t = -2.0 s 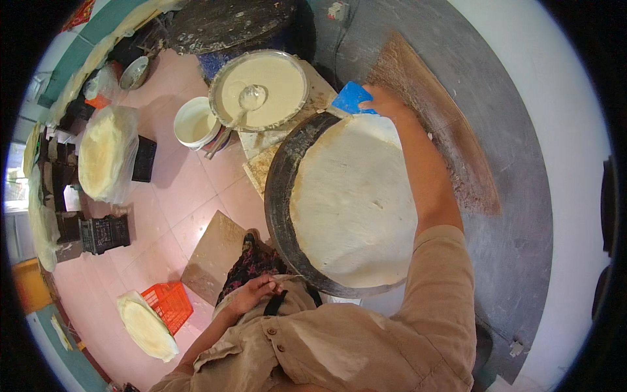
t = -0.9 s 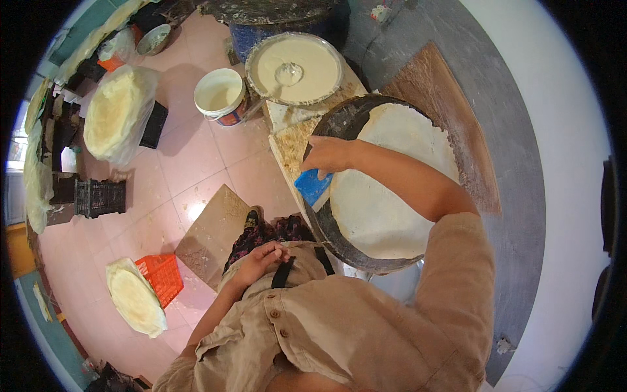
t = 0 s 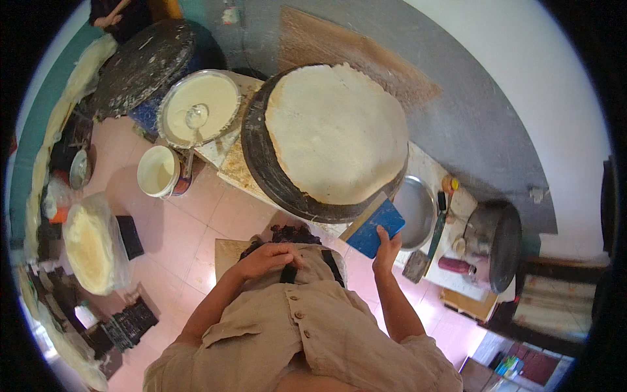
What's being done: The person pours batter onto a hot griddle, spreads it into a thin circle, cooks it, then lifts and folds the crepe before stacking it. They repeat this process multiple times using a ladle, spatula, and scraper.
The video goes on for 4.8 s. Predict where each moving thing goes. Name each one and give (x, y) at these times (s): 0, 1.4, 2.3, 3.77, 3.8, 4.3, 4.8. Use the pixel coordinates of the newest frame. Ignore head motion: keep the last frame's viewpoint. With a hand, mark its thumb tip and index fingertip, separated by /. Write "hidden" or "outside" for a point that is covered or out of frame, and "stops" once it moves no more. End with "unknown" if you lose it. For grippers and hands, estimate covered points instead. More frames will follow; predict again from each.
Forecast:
blue scraper: (373, 224) (368, 216) (372, 219) (366, 152) (365, 152) (358, 135) (350, 114)
large thin cooked crepe: (336, 133) (346, 125) (363, 112) (373, 89) (373, 88) (374, 83) (380, 71)
left hand: (292, 257)/(300, 263) (321, 172)/(318, 170) (344, 133)/(342, 128) (358, 71)/(356, 65) (358, 70)/(357, 64) (370, 58)/(367, 52) (375, 46)/(373, 42)
right hand: (381, 227)/(383, 221) (374, 223)/(379, 217) (375, 231)/(379, 221) (379, 168)/(379, 154) (379, 167)/(379, 153) (379, 148)/(373, 136) (366, 125)/(359, 114)

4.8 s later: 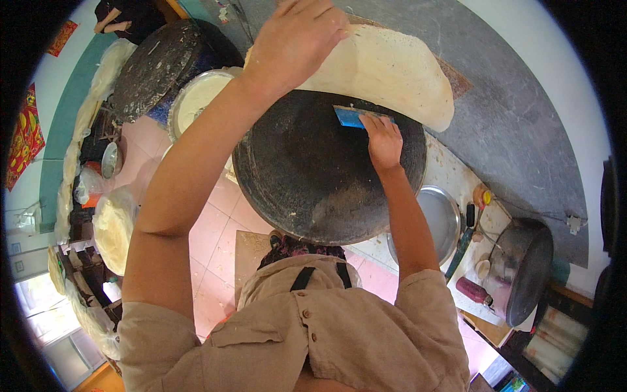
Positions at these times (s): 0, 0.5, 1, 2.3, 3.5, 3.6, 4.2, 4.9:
blue scraper: (353, 117) (417, 144) (336, 133) (160, 381) (190, 315) (188, 312) (268, 213) (225, 120)
large thin cooked crepe: (362, 67) (330, 38) (152, 175) (204, 368) (204, 361) (201, 363) (197, 351) (197, 351)
left hand: (343, 34)/(338, 28) outside (67, 246)/(60, 244) (233, 371)/(233, 370) (233, 364)/(230, 367) (234, 357)/(229, 359) (255, 301)/(252, 295) (238, 257)/(239, 253)
right hand: (373, 129)/(364, 116) (424, 151)/(428, 140) (362, 125)/(365, 116) (153, 360)/(152, 357) (196, 292)/(197, 287) (198, 289)/(197, 283) (301, 206)/(310, 185) (273, 125)/(269, 119)

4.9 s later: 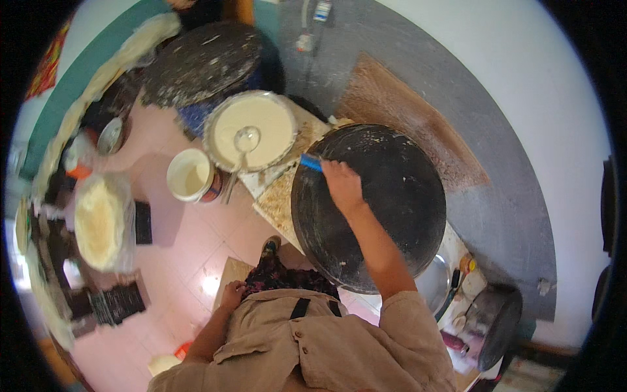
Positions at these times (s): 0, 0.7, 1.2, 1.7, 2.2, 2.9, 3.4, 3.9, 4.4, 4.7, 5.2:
blue scraper: (312, 162) (303, 168) (422, 156) (378, 308) (367, 320) (385, 313) stops
brown wooden batter spreader: hidden hidden hidden hidden (401, 271) (401, 271) (405, 275) (404, 272) (410, 274) (394, 286) (410, 284)
left hand: (243, 288)/(243, 284) (236, 250)/(236, 252) (229, 257)/(229, 257) (231, 240)/(233, 243) (228, 234)/(226, 235) (243, 279)/(242, 277) (242, 284)/(243, 282) (228, 289)/(229, 286) (243, 301)/(242, 298) (248, 298)/(244, 295) (202, 215)/(198, 214)
right hand: (331, 175)/(328, 168) (314, 178)/(310, 172) (427, 169)/(428, 163) (380, 316)/(383, 312) (367, 323)/(368, 322) (383, 305)/(378, 306) (406, 274)/(405, 273) (395, 272)/(404, 276) (402, 271)/(407, 269) (390, 287)/(392, 286) (406, 282)/(410, 284)

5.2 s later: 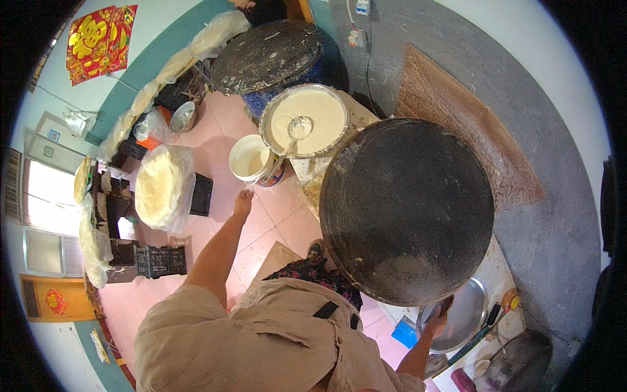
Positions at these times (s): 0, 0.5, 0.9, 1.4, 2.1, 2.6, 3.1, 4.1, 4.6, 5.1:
metal ladle: (292, 141) (300, 136) (278, 108) (285, 132) (285, 127) (265, 78) (283, 110) (295, 99) (394, 106) (409, 127)
brown wooden batter spreader: (443, 309) (453, 317) (449, 315) (444, 326) (452, 322) (457, 317) (458, 313) (469, 317) (493, 194) (436, 138)
left hand: (253, 192)/(251, 191) (305, 153)/(307, 158) (267, 140)/(263, 135) (288, 153)/(291, 155) (280, 144)/(291, 143) (252, 107)/(268, 102) (274, 128)/(288, 128) (278, 120)/(290, 125) (371, 132)/(379, 138) (377, 155)/(379, 150)
right hand: (441, 306)/(444, 310) (460, 314)/(464, 319) (455, 309)/(456, 314) (449, 320)/(451, 329) (460, 319)/(459, 329) (465, 313)/(464, 321) (464, 309)/(465, 316) (473, 320)/(476, 318) (496, 205)/(506, 198) (448, 149)/(450, 140)

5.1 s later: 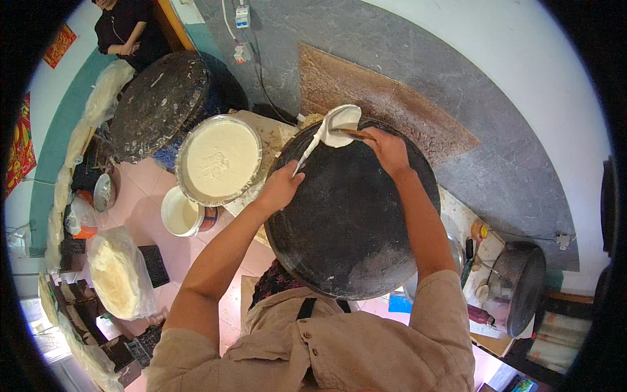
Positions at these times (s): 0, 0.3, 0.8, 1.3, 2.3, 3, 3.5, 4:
metal ladle: (322, 135) (323, 136) (325, 131) (327, 120) (241, 140) (214, 183) (217, 190) (217, 193)
brown wooden batter spreader: (353, 134) (368, 129) (369, 141) (375, 124) (329, 161) (326, 192) (317, 195) (307, 196)
left hand: (301, 175)/(299, 167) (307, 179)/(308, 171) (309, 174)/(320, 173) (290, 175)/(315, 175) (220, 203)/(239, 198) (208, 213)/(219, 212) (211, 215)/(222, 216) (207, 259)/(218, 257)
right hand: (367, 139)/(367, 129) (379, 139)/(381, 129) (383, 154)/(385, 143) (377, 130)/(383, 122) (343, 170)/(346, 162) (344, 196)/(346, 188) (335, 198)/(337, 191) (327, 198)/(327, 187)

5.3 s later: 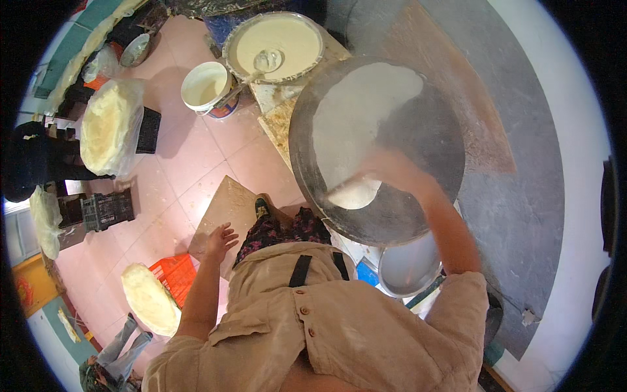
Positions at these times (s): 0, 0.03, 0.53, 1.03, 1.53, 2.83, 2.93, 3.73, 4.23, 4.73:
brown wooden batter spreader: (350, 184) (353, 188) (365, 200) (408, 218) (396, 204) (444, 176) (443, 167) (452, 166) (479, 159) (464, 159)
left hand: (223, 225)/(230, 224) (223, 226)/(230, 225) (230, 229)/(237, 229) (247, 205)/(253, 207) (238, 202)/(242, 204) (228, 220)/(230, 220) (228, 220)/(231, 221) (228, 234)/(232, 234) (220, 212)/(225, 214) (213, 183)/(217, 187)
right hand: (369, 173)/(363, 165) (375, 178)/(368, 170) (386, 190)/(378, 183) (405, 229)/(412, 222) (393, 218)/(404, 216) (449, 190)/(452, 184) (451, 184)/(456, 177) (455, 169)/(456, 162) (474, 165)/(479, 164) (464, 164)/(467, 168)

